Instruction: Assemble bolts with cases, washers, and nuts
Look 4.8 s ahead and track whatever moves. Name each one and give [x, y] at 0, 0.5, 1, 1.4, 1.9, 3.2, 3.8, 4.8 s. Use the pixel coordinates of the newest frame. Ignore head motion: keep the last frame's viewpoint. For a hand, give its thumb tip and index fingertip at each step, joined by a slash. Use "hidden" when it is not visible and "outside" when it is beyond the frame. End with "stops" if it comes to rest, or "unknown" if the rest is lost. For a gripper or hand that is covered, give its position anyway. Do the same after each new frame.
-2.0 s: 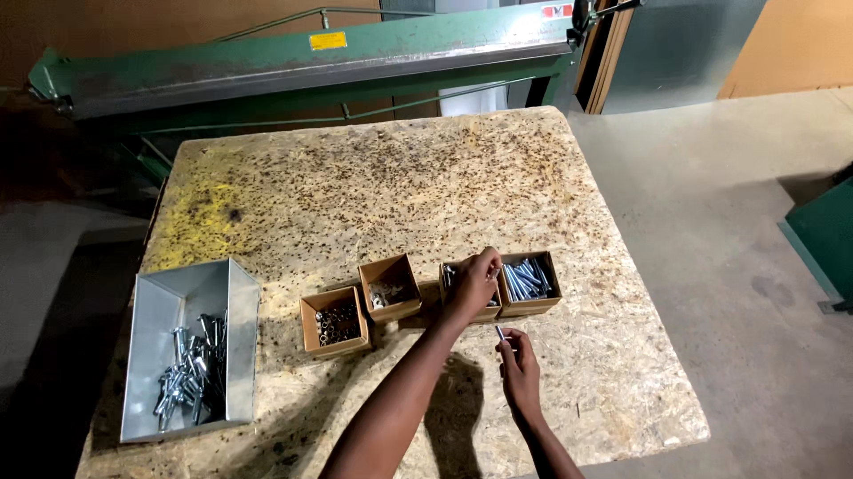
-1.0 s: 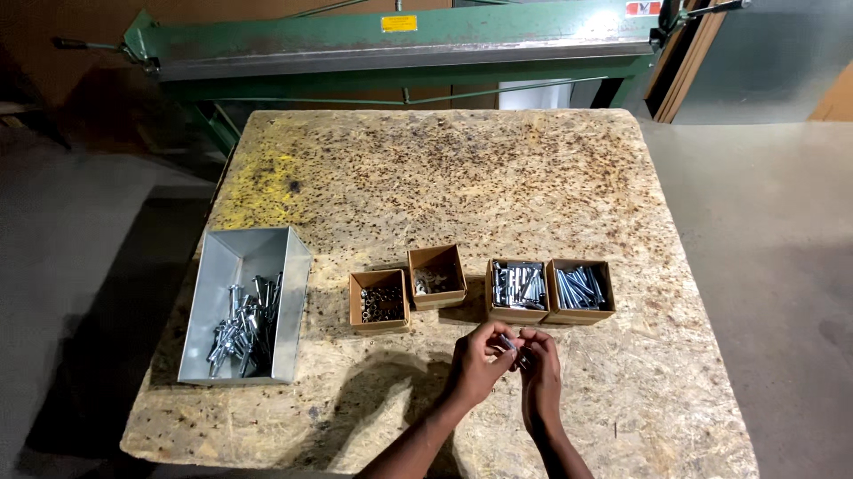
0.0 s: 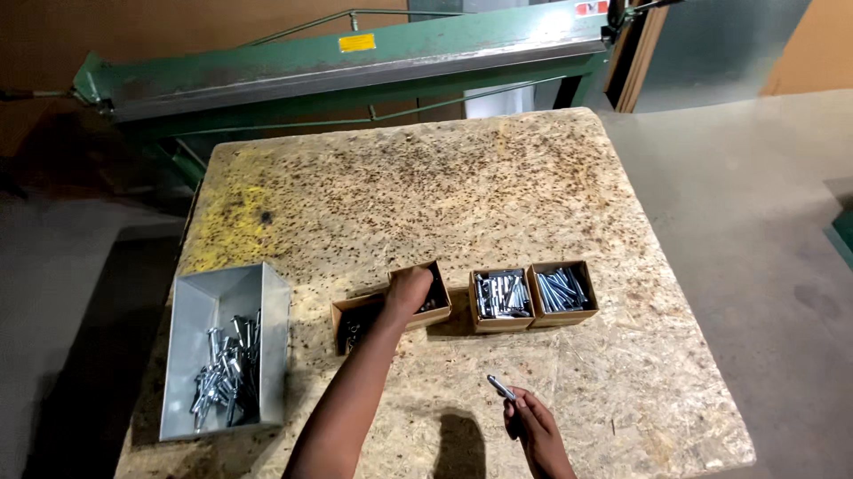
silver bolt: [504, 390] [499, 398] [489, 382] [470, 384] [456, 384] [454, 389] [441, 390] [443, 383]
metal bolt sleeve: [501, 387] [496, 397] [488, 381] [468, 383] hidden hidden hidden hidden
flat metal washer: hidden hidden hidden [448, 372] [448, 371] [446, 377] [430, 383] hidden
left hand: [412, 289]/[419, 293] [425, 286]/[425, 293] [449, 333]/[450, 333] [444, 376]/[445, 372] [399, 366]/[406, 357] [386, 317]/[387, 318] [412, 380]/[413, 381] [416, 378]/[414, 379]
right hand: [517, 397]/[502, 392] [511, 406]/[499, 410] [502, 394]/[487, 390] [480, 391]/[466, 387] [465, 391]/[450, 384] [464, 395]/[449, 391] [454, 395]/[440, 390] [456, 388]/[441, 380]

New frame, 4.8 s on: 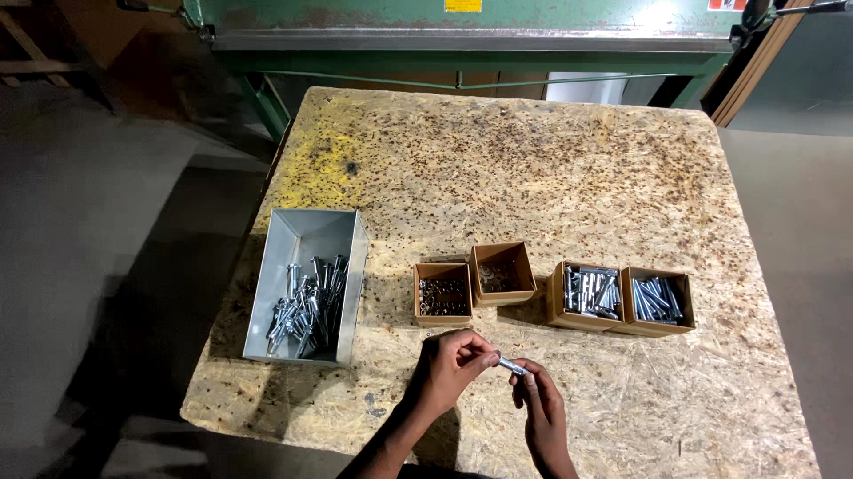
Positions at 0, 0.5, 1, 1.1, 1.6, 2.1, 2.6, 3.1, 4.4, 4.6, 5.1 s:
silver bolt: [513, 367] [515, 364] [512, 368] [509, 366] [505, 369] [498, 370] [466, 380] [393, 361] hidden hidden hidden
small hex nut: [496, 357] [495, 356] [501, 357] [499, 357] [490, 362] [482, 362] [447, 373] hidden hidden hidden hidden
left hand: [497, 357]/[494, 357] [497, 358]/[496, 353] [501, 356]/[491, 357] [493, 366]/[507, 352] [498, 371]/[492, 348] [479, 362]/[472, 353] [448, 375]/[441, 375] [397, 349]/[392, 337] [395, 311]/[397, 299] [430, 320]/[435, 308] [578, 300]/[580, 292]
right hand: [527, 375]/[511, 363] [531, 374]/[514, 362] [526, 375]/[507, 368] [524, 377]/[507, 368] [519, 378]/[502, 372] [513, 376]/[496, 373] [484, 384]/[466, 383] [443, 393]/[428, 379] [671, 299]/[666, 284] [672, 288]/[667, 302] [675, 311]/[681, 306]

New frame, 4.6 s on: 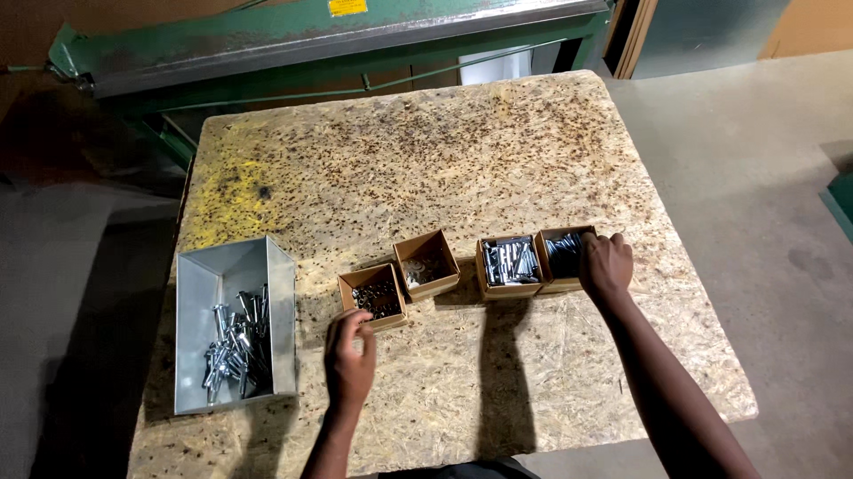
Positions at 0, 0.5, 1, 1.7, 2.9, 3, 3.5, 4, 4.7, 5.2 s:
silver bolt: hidden hidden [559, 336] [550, 318] [522, 378] [524, 381] [521, 385] [500, 355] [477, 363] [466, 381]
metal bolt sleeve: hidden hidden hidden [522, 309] [522, 378] [524, 381] [521, 385] [500, 355] hidden hidden
flat metal washer: hidden hidden hidden hidden hidden hidden hidden [483, 337] [462, 357] [466, 375]
left hand: [366, 329]/[367, 316] [503, 275]/[503, 267] [523, 259]/[528, 240] [512, 309]/[526, 308] [422, 264]/[429, 270] [424, 262]/[430, 267] [428, 262]/[432, 262] [482, 340]/[482, 337] [453, 373]/[461, 362] [386, 290]/[391, 292]
right hand: [589, 242]/[588, 256] [594, 263]/[598, 257] [567, 347]/[558, 340] [559, 326]/[551, 314] [529, 391]/[523, 381] [530, 397]/[525, 387] [529, 396]/[522, 393] [507, 360]/[498, 358] [481, 374]/[476, 367] [471, 391]/[467, 385]

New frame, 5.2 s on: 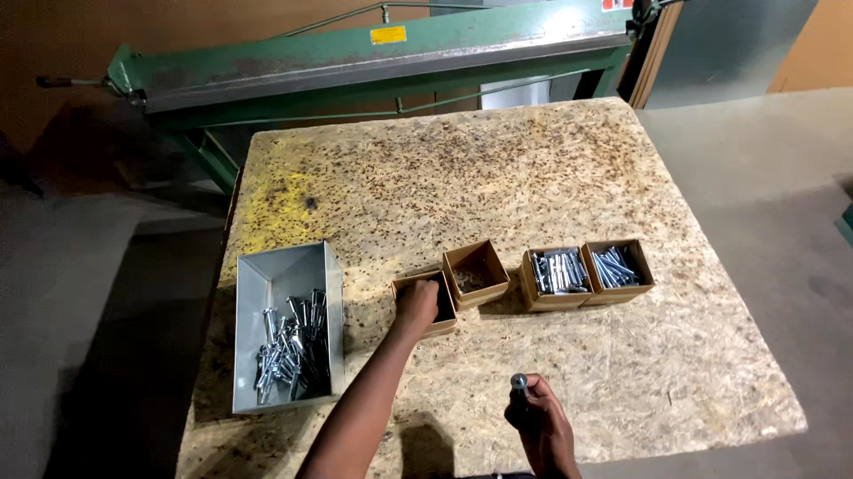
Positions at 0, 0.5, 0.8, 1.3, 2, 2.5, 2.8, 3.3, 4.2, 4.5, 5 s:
silver bolt: [518, 387] [522, 392] [525, 386] [528, 378] [527, 373] [534, 375] [531, 378] [521, 367] [500, 377] [486, 381] [445, 390]
small hex nut: hidden hidden hidden hidden [523, 363] [526, 366] [526, 371] [514, 359] [491, 371] [475, 376] [433, 384]
left hand: [426, 299]/[432, 301] [433, 295]/[440, 294] [429, 297]/[434, 291] [484, 316]/[488, 314] [522, 359]/[521, 352] [529, 367]/[521, 361] [526, 375]/[528, 365] [514, 358]/[508, 354] [486, 372]/[496, 362] [475, 378]/[467, 370] [432, 381]/[429, 386]
right hand: [524, 396]/[519, 391] [528, 404]/[522, 400] [530, 396]/[525, 394] [532, 390]/[532, 387] [536, 381]/[528, 374] [540, 377]/[528, 376] [539, 382]/[531, 380] [528, 374]/[523, 368] [509, 385]/[502, 382] [495, 388]/[486, 384] [455, 392]/[451, 387]

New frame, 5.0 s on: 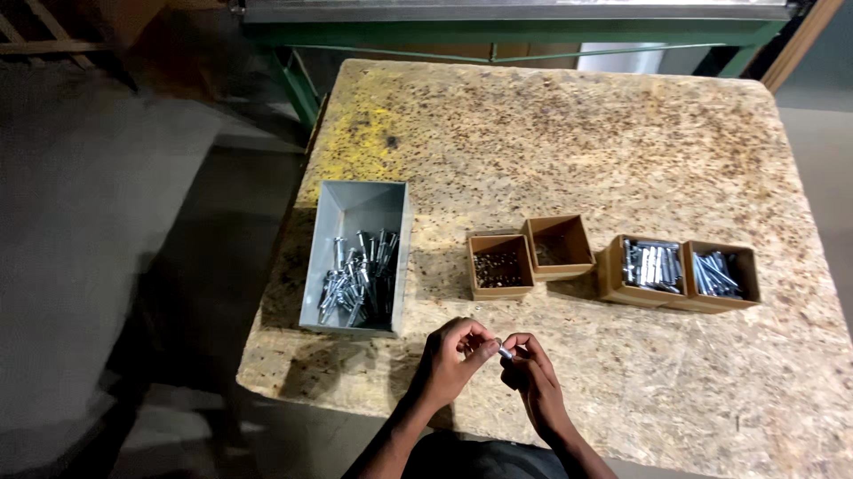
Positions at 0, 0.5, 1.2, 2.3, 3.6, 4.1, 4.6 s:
silver bolt: [505, 353] [455, 344] [339, 265] hidden hidden hidden hidden
silver bolt: hidden hidden hidden [728, 320] [657, 355] [647, 362] [654, 363]
metal bolt sleeve: hidden hidden hidden hidden [662, 348] [649, 364] [656, 365]
left hand: [497, 341]/[492, 345] [453, 337]/[448, 329] [350, 267]/[344, 256] [623, 277]/[625, 249] [668, 353]/[661, 346] [541, 251]/[551, 237] [540, 241]/[541, 250]
right hand: [511, 357]/[508, 352] [464, 357]/[455, 346] [639, 335]/[634, 328] [717, 304]/[717, 308] [687, 344]/[647, 336] [659, 360]/[645, 362] [666, 365]/[660, 374]

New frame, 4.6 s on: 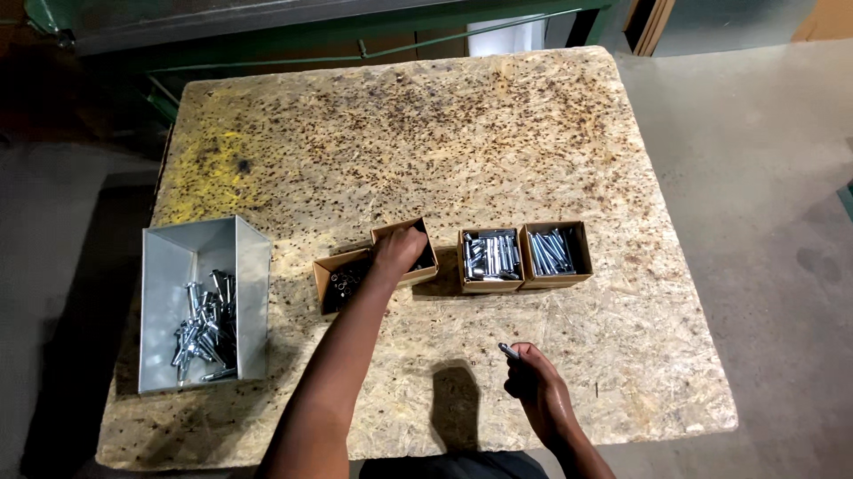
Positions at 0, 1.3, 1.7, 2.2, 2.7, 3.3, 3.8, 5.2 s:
silver bolt: [509, 351] [436, 340] [430, 352] [443, 362] [430, 359] [414, 350] [413, 347] [404, 352]
flat metal washer: hidden [435, 336] [429, 346] [445, 356] [430, 353] [408, 343] hidden hidden
left hand: [415, 243]/[414, 252] [408, 365]/[436, 343] [365, 301]/[367, 287] [370, 284]/[375, 284] [377, 278]/[371, 273] [391, 355]/[385, 335] [396, 361]/[397, 341] [384, 358]/[381, 344]
right hand: [519, 351]/[515, 361] [444, 348]/[430, 342] [432, 354]/[435, 363] [446, 363]/[451, 377] [435, 363]/[432, 364] [422, 351]/[415, 353] [424, 345]/[413, 351] [413, 355]/[404, 357]

